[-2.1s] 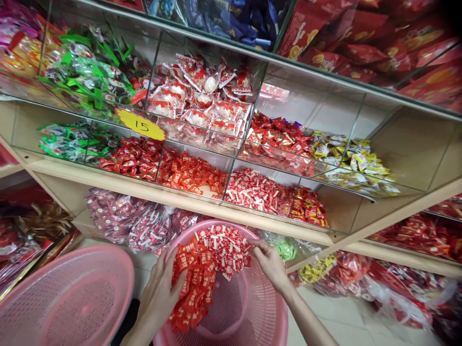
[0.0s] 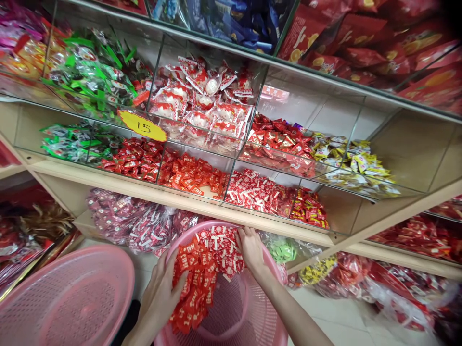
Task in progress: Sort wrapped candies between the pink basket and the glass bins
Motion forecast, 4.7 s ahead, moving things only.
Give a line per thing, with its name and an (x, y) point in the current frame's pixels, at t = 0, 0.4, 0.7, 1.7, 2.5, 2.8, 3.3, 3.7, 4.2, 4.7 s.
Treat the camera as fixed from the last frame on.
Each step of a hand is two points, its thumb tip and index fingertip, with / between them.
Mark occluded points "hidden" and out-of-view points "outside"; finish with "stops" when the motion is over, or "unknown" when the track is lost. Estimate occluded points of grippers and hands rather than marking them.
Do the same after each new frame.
red and white wrapped candy: hidden hidden hidden hidden hidden hidden hidden (214, 253) (247, 191) hidden
right hand: (240, 235)/(238, 233) (242, 237)/(235, 232) (241, 237)/(234, 234) (218, 248)/(220, 260) (212, 231)/(214, 238) (216, 246)/(218, 251) (211, 250)/(214, 255) (210, 249)/(216, 260) (245, 194)/(244, 193) (242, 203)/(238, 195)

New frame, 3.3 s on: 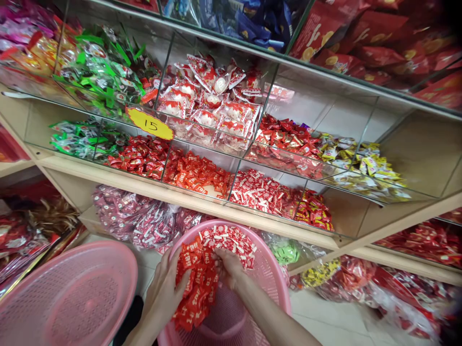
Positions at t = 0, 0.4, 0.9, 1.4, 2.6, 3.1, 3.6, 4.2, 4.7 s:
red and white wrapped candy: hidden (217, 252) (252, 191) hidden hidden hidden hidden hidden hidden
red and white wrapped candy: hidden hidden hidden hidden hidden hidden (221, 252) (250, 196) (253, 193)
right hand: (214, 248)/(217, 254) (214, 247)/(219, 259) (250, 194)/(248, 193) (246, 203)/(242, 194) (232, 262)/(230, 262) (224, 258)/(225, 259) (223, 259)/(220, 260) (246, 201)/(245, 202) (251, 194)/(249, 195)

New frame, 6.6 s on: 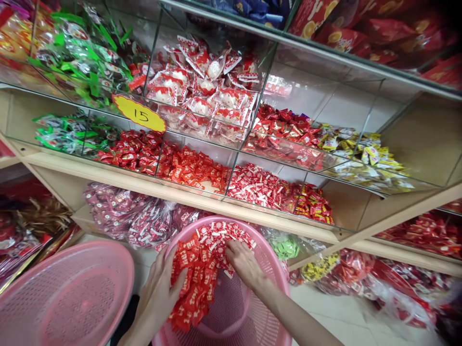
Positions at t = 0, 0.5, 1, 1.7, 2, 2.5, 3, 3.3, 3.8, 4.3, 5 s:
red and white wrapped candy: (227, 247) (249, 197) (245, 187) hidden hidden hidden hidden hidden hidden hidden hidden
red and white wrapped candy: hidden hidden hidden hidden hidden hidden hidden hidden (221, 245) (237, 192) hidden
right hand: (231, 253)/(226, 256) (249, 201)/(243, 195) (244, 187)/(245, 182) (236, 248)/(233, 244) (228, 253)/(230, 254) (227, 251)/(226, 254) (222, 250)/(223, 251) (224, 249)/(224, 249) (221, 248)/(224, 249) (234, 190)/(241, 193) (247, 194)/(254, 196)

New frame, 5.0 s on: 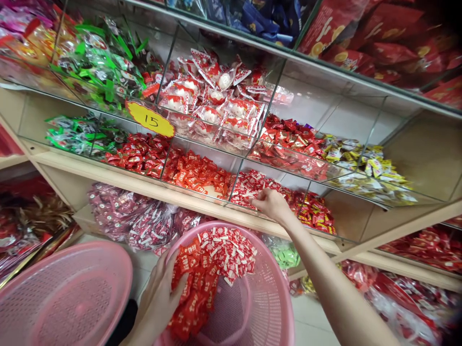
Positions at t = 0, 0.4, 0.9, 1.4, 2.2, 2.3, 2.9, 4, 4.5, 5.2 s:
red and white wrapped candy: hidden hidden (215, 250) (233, 208) (246, 194) (249, 194) hidden hidden hidden hidden
red and white wrapped candy: hidden hidden hidden hidden hidden hidden hidden (216, 245) (242, 199) (245, 198)
right hand: (251, 200)/(258, 202) (224, 248)/(229, 247) (213, 250)/(217, 248) (231, 213)/(234, 214) (243, 193)/(247, 201) (245, 193)/(248, 201) (234, 241)/(235, 246) (220, 250)/(220, 251) (238, 202)/(240, 205) (246, 202)/(249, 200)

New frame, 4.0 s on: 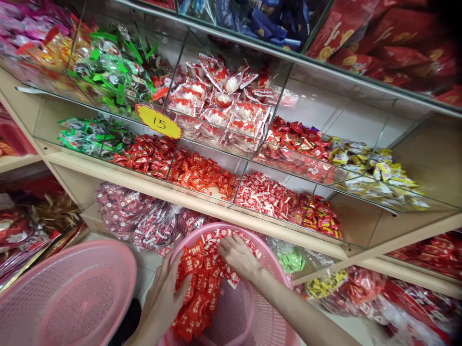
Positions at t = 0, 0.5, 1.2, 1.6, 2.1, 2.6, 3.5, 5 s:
red and white wrapped candy: (220, 246) (247, 201) (250, 199) hidden hidden hidden hidden hidden
red and white wrapped candy: hidden hidden hidden hidden hidden hidden (233, 245) (255, 198)
right hand: (224, 251)/(224, 253) (243, 204)/(245, 207) (251, 204)/(254, 202) (248, 219)/(252, 218) (236, 253)/(237, 252) (234, 259)/(235, 257) (232, 247)/(234, 246) (253, 199)/(255, 193)

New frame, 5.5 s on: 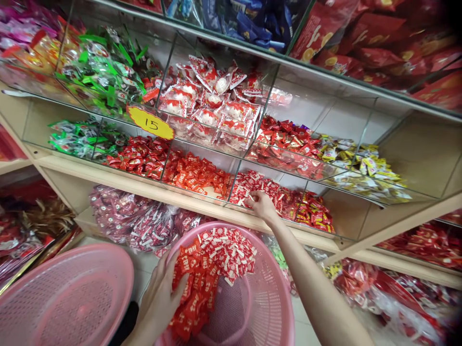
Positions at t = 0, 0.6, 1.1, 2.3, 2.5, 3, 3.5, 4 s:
right hand: (247, 199)/(249, 198) (265, 215)/(260, 213) (237, 266)/(230, 261) (237, 264)/(237, 268) (236, 263)/(236, 267) (234, 259)/(234, 263) (235, 261)/(234, 262) (284, 305)/(288, 290)

